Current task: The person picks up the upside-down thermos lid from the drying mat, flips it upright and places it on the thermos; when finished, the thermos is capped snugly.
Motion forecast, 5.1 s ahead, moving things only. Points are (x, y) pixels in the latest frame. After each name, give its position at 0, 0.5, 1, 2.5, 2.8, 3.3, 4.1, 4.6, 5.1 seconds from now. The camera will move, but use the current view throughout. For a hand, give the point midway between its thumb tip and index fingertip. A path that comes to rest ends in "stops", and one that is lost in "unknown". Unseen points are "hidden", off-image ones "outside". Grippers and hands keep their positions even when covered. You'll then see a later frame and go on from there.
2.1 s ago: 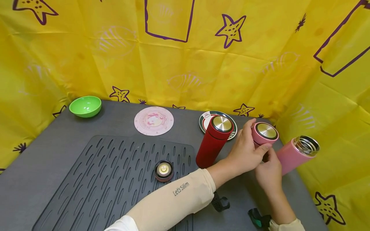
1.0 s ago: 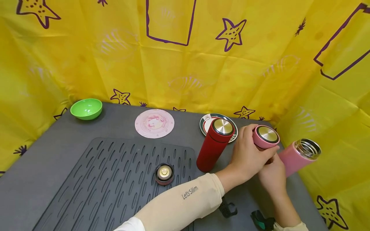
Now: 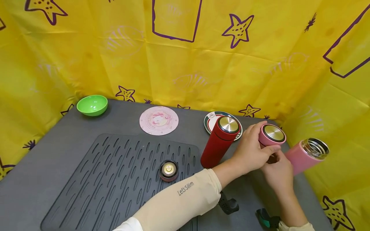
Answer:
pink thermos lid with steel top: (169, 171) (169, 171) (169, 171) (169, 171) (169, 171) (169, 171) (170, 167) (182, 171) (188, 172)
left hand: (274, 135) (274, 135) (274, 135) (261, 151) (233, 171) (166, 167) (169, 170) (180, 172) (184, 175)
right hand: (261, 156) (264, 156) (262, 156) (259, 157) (265, 164) (239, 183) (205, 179) (193, 175) (191, 176)

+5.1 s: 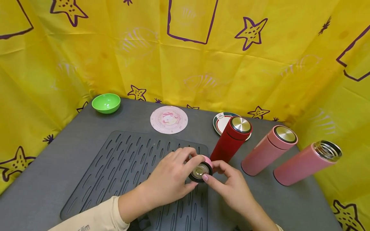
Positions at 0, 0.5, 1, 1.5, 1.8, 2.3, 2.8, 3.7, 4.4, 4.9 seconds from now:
pink thermos lid with steel top: (201, 169) (204, 168) (207, 170) (227, 170) (280, 170) (346, 159) (340, 146) (334, 147) stops
left hand: (198, 172) (202, 174) (207, 173) (228, 174) (283, 175) (349, 163) (342, 148) (336, 149) stops
right hand: (203, 174) (208, 173) (215, 173) (266, 172) (332, 163) unknown

